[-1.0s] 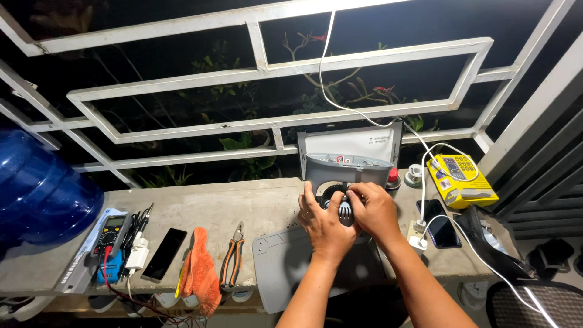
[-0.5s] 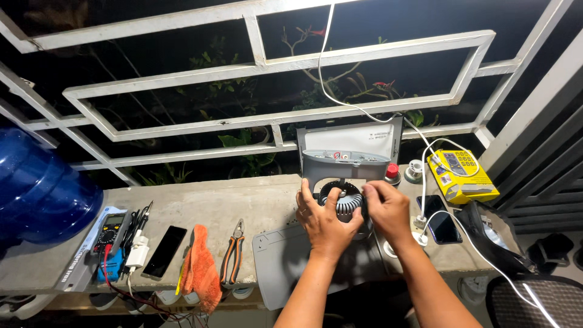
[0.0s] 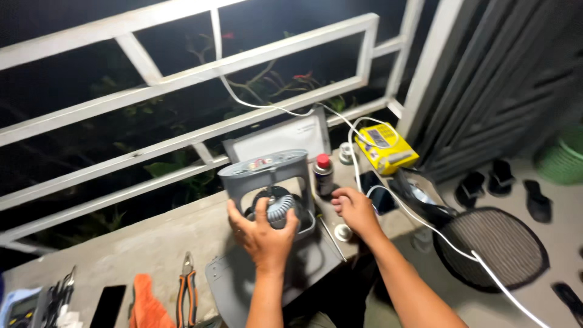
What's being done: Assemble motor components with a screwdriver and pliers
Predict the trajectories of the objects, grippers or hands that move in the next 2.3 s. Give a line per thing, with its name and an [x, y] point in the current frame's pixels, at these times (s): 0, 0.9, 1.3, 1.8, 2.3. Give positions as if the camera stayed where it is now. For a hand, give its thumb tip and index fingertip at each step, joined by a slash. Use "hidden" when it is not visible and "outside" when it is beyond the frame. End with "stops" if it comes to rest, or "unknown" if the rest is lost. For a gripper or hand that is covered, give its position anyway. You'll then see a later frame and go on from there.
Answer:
yellow and black screwdriver: [325, 228] [332, 193] [337, 172] [281, 137] [269, 144]
right hand: [342, 197]/[333, 195] [318, 204]/[322, 205] [337, 185]/[342, 162] [283, 146]/[315, 87] [274, 151]/[289, 93]

